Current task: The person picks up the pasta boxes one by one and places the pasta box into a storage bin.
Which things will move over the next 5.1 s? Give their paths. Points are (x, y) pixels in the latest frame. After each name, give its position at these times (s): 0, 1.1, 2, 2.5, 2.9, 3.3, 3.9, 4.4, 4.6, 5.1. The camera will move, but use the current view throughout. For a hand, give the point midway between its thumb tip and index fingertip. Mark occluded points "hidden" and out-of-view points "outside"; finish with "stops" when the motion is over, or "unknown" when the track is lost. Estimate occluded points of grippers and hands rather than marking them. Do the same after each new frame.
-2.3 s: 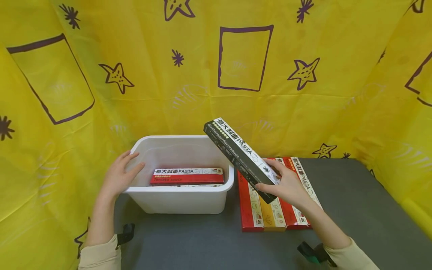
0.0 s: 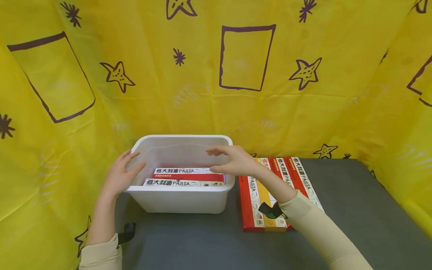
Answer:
right hand: (206, 162) (268, 178) (298, 192) (308, 196) (313, 199) (313, 206) stops

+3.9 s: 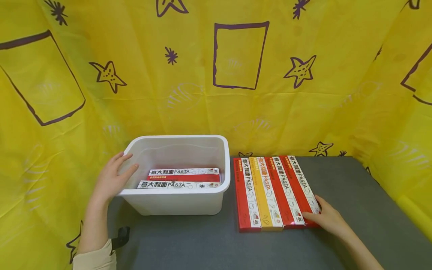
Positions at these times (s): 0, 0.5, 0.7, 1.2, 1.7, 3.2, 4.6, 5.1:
red and white pasta box: (300, 188) (301, 187) (301, 188) (302, 188) (306, 187) (291, 175) (250, 159) (234, 158)
right hand: (308, 205) (308, 204) (307, 205) (308, 204) (316, 200) (304, 188) (266, 170) (251, 170)

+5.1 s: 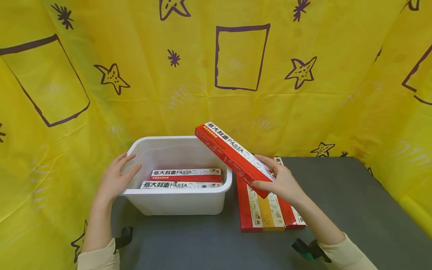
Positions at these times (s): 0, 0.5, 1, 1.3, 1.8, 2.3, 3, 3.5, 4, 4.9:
red and white pasta box: (236, 158) (216, 158) (204, 161) (197, 163) (193, 166) (188, 170) (185, 170) stops
red and white pasta box: (290, 208) (290, 208) (290, 208) (290, 208) (290, 208) (290, 208) (290, 208) (290, 208) (290, 208) (284, 190)
right hand: (252, 170) (234, 166) (221, 163) (211, 161) (201, 163) (198, 164) (240, 165) (266, 183) (283, 192) (289, 205)

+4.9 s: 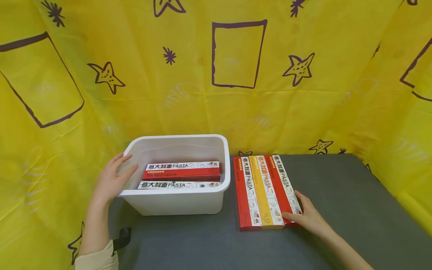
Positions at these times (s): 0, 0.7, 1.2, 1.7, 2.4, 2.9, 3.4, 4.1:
red and white pasta box: (282, 189) (282, 188) (282, 187) (283, 187) (283, 186) (285, 186) (287, 184) (287, 176)
right hand: (288, 204) (288, 205) (288, 204) (289, 205) (289, 204) (293, 201) (295, 199) (294, 188)

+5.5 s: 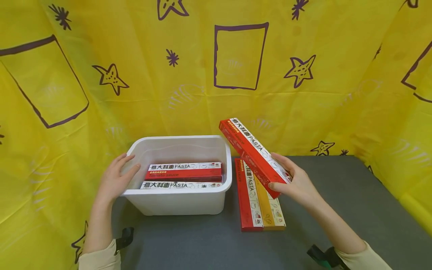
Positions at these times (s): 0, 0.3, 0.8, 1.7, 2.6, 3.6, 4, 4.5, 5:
red and white pasta box: (255, 157) (245, 156) (226, 158) (199, 168) (180, 181) stops
right hand: (269, 168) (260, 166) (244, 166) (216, 165) (191, 163) (259, 174) (266, 181) (272, 192) (272, 199)

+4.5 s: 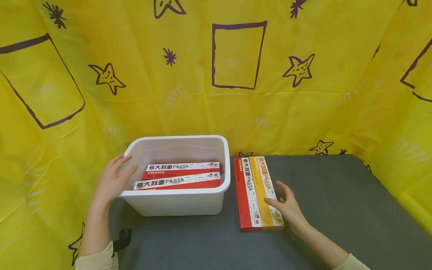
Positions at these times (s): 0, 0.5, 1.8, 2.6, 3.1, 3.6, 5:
yellow and white pasta box: (266, 191) (266, 191) (264, 190) (264, 190) (268, 190) (270, 185) (250, 159)
right hand: (270, 192) (270, 199) (268, 206) (266, 205) (274, 202) (278, 197) (264, 172)

